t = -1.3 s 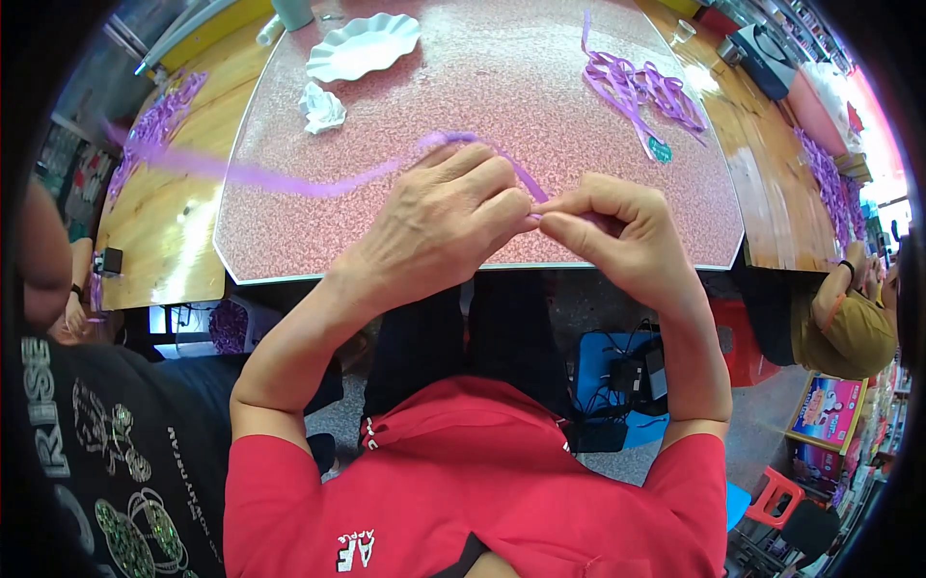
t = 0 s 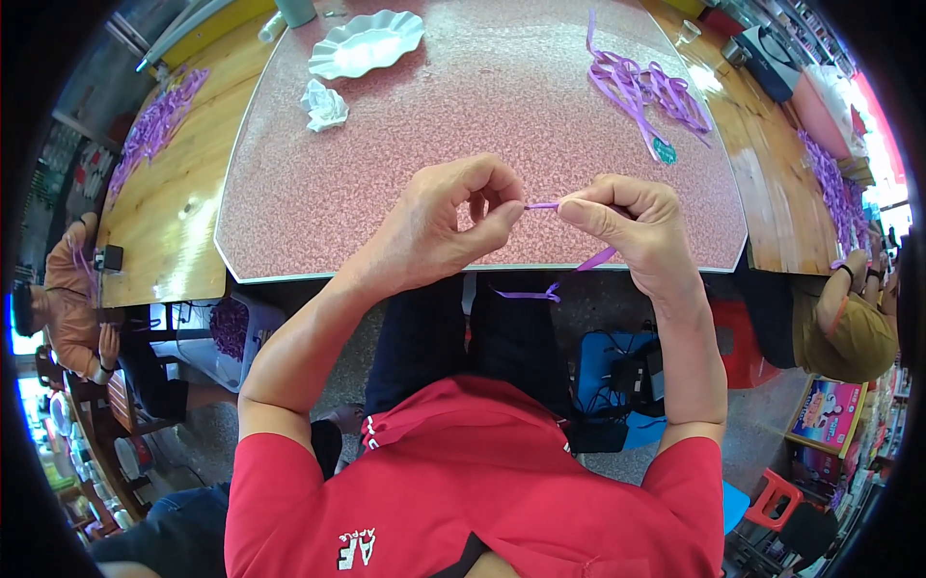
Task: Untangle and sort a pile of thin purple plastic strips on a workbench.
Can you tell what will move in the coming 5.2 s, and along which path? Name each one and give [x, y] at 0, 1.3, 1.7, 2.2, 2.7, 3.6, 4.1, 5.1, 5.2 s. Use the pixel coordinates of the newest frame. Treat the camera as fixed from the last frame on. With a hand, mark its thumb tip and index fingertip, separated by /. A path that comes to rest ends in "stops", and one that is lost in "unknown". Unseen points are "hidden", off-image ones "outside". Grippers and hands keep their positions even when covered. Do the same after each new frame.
thin purple ribbon strip: [557, 210] [504, 215] [512, 223] [516, 175] [479, 170] [548, 147] [558, 165] [543, 208] [537, 208]
left hand: [509, 212]/[507, 206] [536, 236]/[552, 178] [539, 228]/[534, 213] [316, 177]/[312, 170] [255, 189]/[256, 184] [549, 138]/[592, 130] [321, 131]/[343, 117] [530, 188]/[527, 181] [523, 183]/[522, 171]
right hand: [566, 211]/[565, 210] [562, 190]/[541, 141] [547, 217]/[524, 157] [648, 202]/[638, 204] [699, 197]/[689, 197] [727, 242]/[712, 211] [773, 240]/[767, 224] [556, 174]/[548, 162] [558, 174]/[544, 161]

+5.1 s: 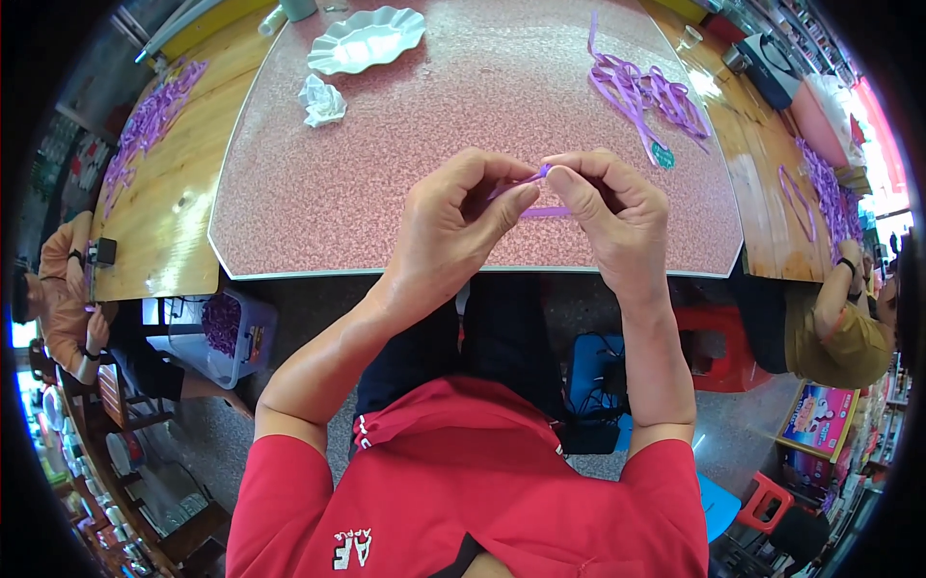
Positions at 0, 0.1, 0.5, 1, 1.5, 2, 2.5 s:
thin purple ribbon strip: [541, 211] [536, 211] [516, 235] [510, 239] [534, 210] [538, 201] [546, 204]
left hand: [529, 190]/[525, 183] [522, 184]/[521, 173] [523, 193]/[527, 186] [537, 206]/[534, 204] [538, 210]/[530, 200] [530, 207]/[528, 190] [540, 213]/[541, 200]
right hand: [556, 177]/[548, 164] [558, 177]/[544, 163] [571, 188]/[550, 171] [565, 193]/[557, 188] [562, 197]/[567, 190] [559, 199]/[548, 179] [562, 213]/[561, 191]

